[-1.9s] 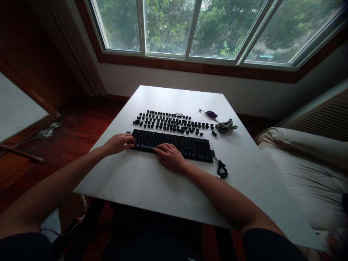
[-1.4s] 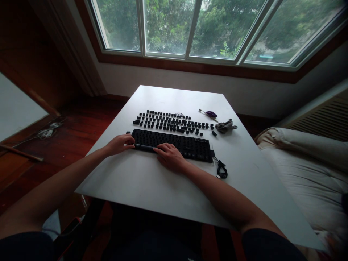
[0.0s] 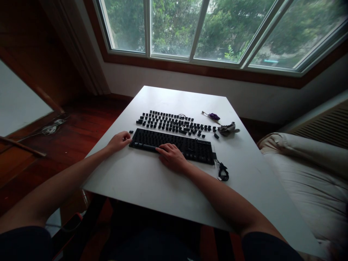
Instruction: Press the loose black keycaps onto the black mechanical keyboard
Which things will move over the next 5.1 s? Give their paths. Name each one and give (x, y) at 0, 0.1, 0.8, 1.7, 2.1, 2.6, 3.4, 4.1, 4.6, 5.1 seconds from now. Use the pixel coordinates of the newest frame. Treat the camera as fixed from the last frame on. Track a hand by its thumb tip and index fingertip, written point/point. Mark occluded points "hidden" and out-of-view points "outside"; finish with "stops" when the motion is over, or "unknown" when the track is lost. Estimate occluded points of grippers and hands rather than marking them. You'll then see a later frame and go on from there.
small black keycap: (131, 132) (131, 132) (132, 132) (131, 138) (132, 142) stops
left hand: (132, 139)/(130, 140) (135, 141)/(131, 140) (135, 139)/(132, 138) (131, 140)/(132, 139) (130, 143)/(132, 141) (132, 145)/(132, 143) (135, 141)/(129, 142) (135, 143)/(129, 141) (139, 123)/(139, 119) (138, 123)/(137, 121)

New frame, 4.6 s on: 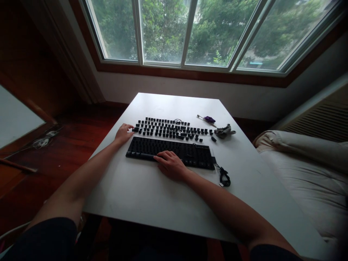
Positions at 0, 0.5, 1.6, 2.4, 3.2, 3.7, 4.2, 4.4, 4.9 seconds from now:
wide black keycap: (135, 130) (135, 129) (129, 148) stops
left hand: (134, 132)/(134, 128) (133, 133)/(132, 130) (129, 149)/(130, 148) stops
right hand: (160, 166)/(154, 158) (157, 164)/(153, 157) (135, 153)/(133, 147) (135, 155)/(132, 149) (135, 157)/(130, 149) stops

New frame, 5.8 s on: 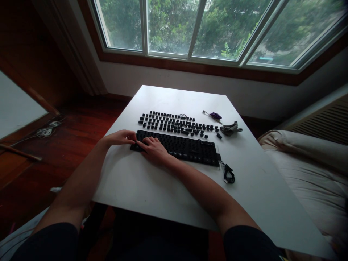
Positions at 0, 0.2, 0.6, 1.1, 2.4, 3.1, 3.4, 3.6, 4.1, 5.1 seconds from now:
left hand: (136, 143)/(135, 142) (136, 144)/(135, 142) (135, 144)/(135, 142) (135, 141)/(135, 141) (135, 143)/(134, 142) (134, 143)/(133, 142) (134, 144)/(133, 142) (135, 145)/(133, 142) (136, 142)/(133, 140) (137, 131)/(137, 129)
right hand: (142, 152)/(137, 142) (142, 152)/(137, 142) (142, 152)/(137, 141) (141, 144)/(139, 140) unknown

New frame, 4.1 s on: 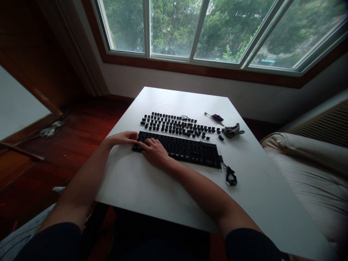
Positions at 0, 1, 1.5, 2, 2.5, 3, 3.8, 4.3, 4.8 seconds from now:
small black keycap: (146, 127) (146, 127) (145, 126) (144, 125) (142, 141) (141, 143) stops
left hand: (138, 142)/(135, 141) (139, 132)/(140, 130) stops
right hand: (143, 151)/(138, 144) (142, 148)/(140, 140) (145, 126)/(145, 122) (144, 126)/(144, 124) (144, 144)/(143, 143) (142, 145)/(143, 143) (142, 142)/(141, 142) stops

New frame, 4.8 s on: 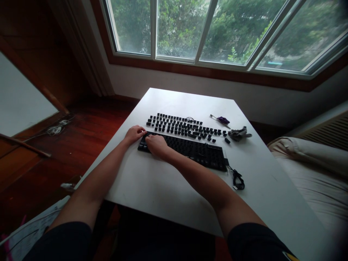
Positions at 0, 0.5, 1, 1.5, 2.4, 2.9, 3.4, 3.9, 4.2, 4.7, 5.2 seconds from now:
small black keycap: (156, 129) (156, 129) (156, 129) (156, 129) (156, 129) (156, 129) (155, 129) (155, 129) (153, 142) (152, 144) (151, 145)
right hand: (150, 143)/(148, 143) (150, 143)/(149, 142) (149, 144)/(148, 143) (149, 145)/(148, 143) (149, 153)/(147, 144) (153, 139)/(152, 137) (155, 129)/(154, 125) (154, 128)/(154, 127) (153, 142)/(153, 141) (152, 145)/(153, 144) (152, 146)/(153, 144)

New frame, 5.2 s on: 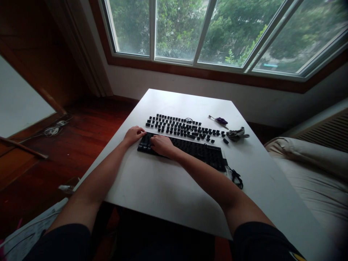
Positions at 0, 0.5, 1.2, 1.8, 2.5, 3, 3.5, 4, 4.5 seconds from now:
left hand: (146, 133)/(145, 133) (147, 133)/(145, 133) (147, 133)/(146, 133) (146, 132)/(148, 130) stops
right hand: (152, 146)/(153, 145) (153, 147)/(153, 145) (151, 158)/(151, 145) (157, 152)/(153, 143) (159, 149)/(155, 141) (163, 133)/(161, 132) (161, 128)/(161, 128) (161, 125)/(161, 125) (161, 137)/(158, 136)

